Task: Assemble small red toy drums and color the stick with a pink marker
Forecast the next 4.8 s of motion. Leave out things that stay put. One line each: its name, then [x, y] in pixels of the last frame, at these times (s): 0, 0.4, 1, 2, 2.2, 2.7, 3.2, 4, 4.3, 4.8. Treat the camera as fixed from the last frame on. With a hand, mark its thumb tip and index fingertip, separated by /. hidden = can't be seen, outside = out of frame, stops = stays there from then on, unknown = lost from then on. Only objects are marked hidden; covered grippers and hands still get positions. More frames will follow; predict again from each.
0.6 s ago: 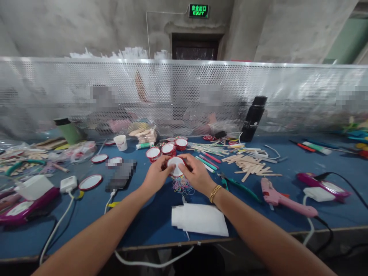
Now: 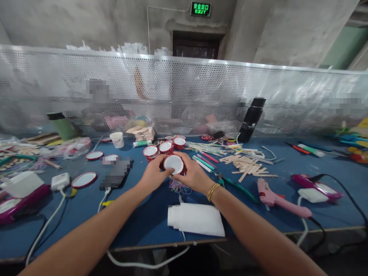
small red toy drum with white head: [173, 165] [172, 168] [167, 160] [169, 160] [170, 161] [169, 160] [169, 160] [167, 159] [167, 159] [164, 157]
left hand: [174, 169]/[172, 159] [170, 159]/[170, 164] [170, 159]/[168, 159] [170, 162]/[167, 159] [170, 162]/[168, 160] [169, 161]/[167, 158] [170, 162]/[168, 159] [168, 160]/[166, 155] [167, 160]/[165, 154] [163, 159]/[161, 149]
right hand: [173, 176]/[173, 153] [168, 181]/[171, 157] [184, 158]/[181, 156] [189, 188]/[187, 186] [194, 193]/[191, 189] [199, 183]/[197, 183] [193, 176]/[191, 174] [191, 168]/[187, 168] [189, 173]/[183, 173] [166, 179]/[164, 174]

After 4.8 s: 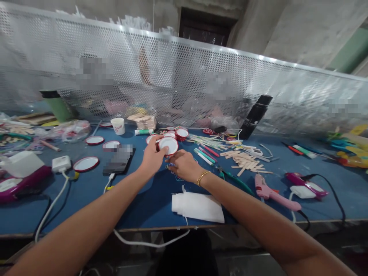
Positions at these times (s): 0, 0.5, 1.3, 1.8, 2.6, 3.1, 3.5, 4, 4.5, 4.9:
small red toy drum with white head: [168, 146] [168, 147] [171, 151] [171, 151] [171, 151] [173, 155] [173, 154] [171, 149] [173, 151] [166, 146]
small rubber band: hidden hidden hidden hidden hidden hidden hidden [190, 153] [178, 157] [175, 156]
left hand: [167, 149]/[165, 138] [167, 148]/[165, 133] [175, 157]/[176, 156] [172, 158]/[172, 159] [173, 156]/[173, 158] [172, 161]/[176, 161] [170, 158]/[177, 158] [173, 155]/[174, 153] [176, 157]/[177, 159] [168, 150]/[168, 153]
right hand: [169, 168]/[166, 163] [180, 158]/[180, 159] [180, 157]/[180, 158] [177, 160]/[178, 162] [179, 156]/[182, 156] [193, 153]/[190, 154] [197, 160]/[197, 160] [192, 152]/[191, 154] [179, 156]/[180, 157] [179, 163]/[180, 163]

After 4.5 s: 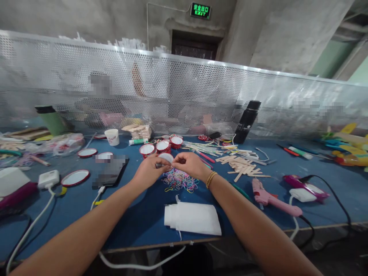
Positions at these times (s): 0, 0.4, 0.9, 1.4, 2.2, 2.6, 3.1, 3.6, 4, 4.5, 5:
small red toy drum with white head: [166, 160] [159, 155] [161, 157] [165, 157] [164, 165] [163, 165] [164, 164] [164, 167] [164, 166] [152, 157] [153, 158]
left hand: [170, 166]/[170, 168] [161, 159]/[161, 163] [162, 162]/[164, 164] [168, 162]/[167, 165] [166, 163]/[167, 154] [164, 160]/[163, 156] [166, 161]/[161, 157] [169, 161]/[166, 159] [169, 160]/[167, 159] [154, 148]/[153, 148] [153, 147]/[153, 150]
right hand: [172, 165]/[174, 165] [172, 172]/[173, 172] [173, 161]/[175, 165] [172, 172]/[164, 163] [166, 180]/[168, 149] [165, 182]/[166, 151] [164, 181]/[167, 151] [164, 181]/[165, 153] [164, 182]/[165, 154] [161, 171]/[161, 171] [160, 171]/[159, 173]

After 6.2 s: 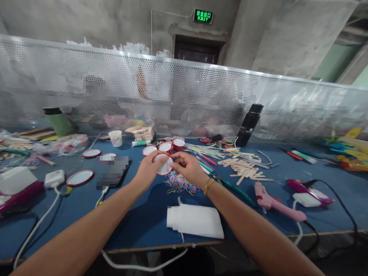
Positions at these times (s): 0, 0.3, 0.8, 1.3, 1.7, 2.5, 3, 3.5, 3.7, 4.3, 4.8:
light green craft knife: hidden hidden hidden hidden hidden [157, 162] [154, 161] [157, 164] [152, 167] [134, 175] [134, 175]
left hand: [169, 156]/[168, 156] [163, 155]/[163, 158] [164, 160]/[164, 155] [160, 162]/[163, 161] [160, 165]/[163, 163] [165, 163]/[164, 162] [166, 161]/[164, 159] [163, 166]/[166, 162] [156, 167]/[160, 163] [174, 170]/[174, 171] [174, 169]/[174, 166]
right hand: [171, 163]/[171, 159] [194, 162]/[193, 164] [191, 169]/[186, 169] [180, 164]/[181, 164] [183, 165]/[183, 166] [179, 164]/[178, 164] [180, 163]/[177, 160] [176, 164]/[176, 159] stops

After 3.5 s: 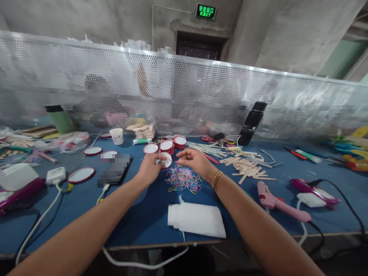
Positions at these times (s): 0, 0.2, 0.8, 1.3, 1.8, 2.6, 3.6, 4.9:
light green craft knife: [158, 162] [153, 163] [133, 170] stops
left hand: [164, 164]/[166, 160] [157, 165]/[161, 161] [175, 168]/[175, 169] [175, 167]/[175, 164] [167, 163]/[168, 166] unknown
right hand: [177, 162]/[177, 156] [177, 163]/[177, 158] [176, 164]/[175, 159] [175, 163]/[176, 159] [177, 165]/[174, 166] [173, 163]/[173, 151] [169, 175]/[171, 153] [167, 183]/[170, 157]

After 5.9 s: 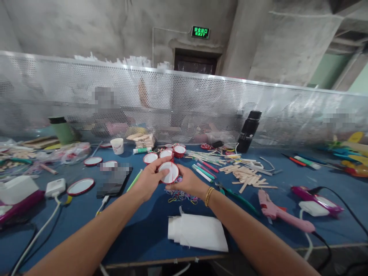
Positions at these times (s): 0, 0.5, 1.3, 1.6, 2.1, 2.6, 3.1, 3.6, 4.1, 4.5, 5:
small red toy drum with white head: [168, 172] [170, 175] [170, 174] [167, 169] [157, 162] [166, 167] [171, 171] [168, 168] stops
small rubber band: hidden hidden hidden hidden hidden hidden hidden hidden [183, 170] [176, 171] [171, 174]
left hand: [171, 170]/[171, 158] [172, 174]/[174, 161] [173, 173]/[173, 160] [169, 168]/[168, 157] [160, 161]/[155, 152] [168, 165]/[167, 155] [172, 167]/[173, 160] [168, 168]/[167, 156] [166, 170]/[162, 166] [172, 172]/[174, 170] [168, 170]/[169, 172]
right hand: [164, 188]/[167, 168] [165, 194]/[168, 164] [165, 194]/[169, 162] [165, 183]/[166, 170] [165, 182]/[162, 177] [177, 163]/[175, 161] [177, 163]/[177, 167] [188, 176]/[185, 177] [184, 171]/[183, 172] [176, 171]/[178, 171] [171, 176]/[174, 176]

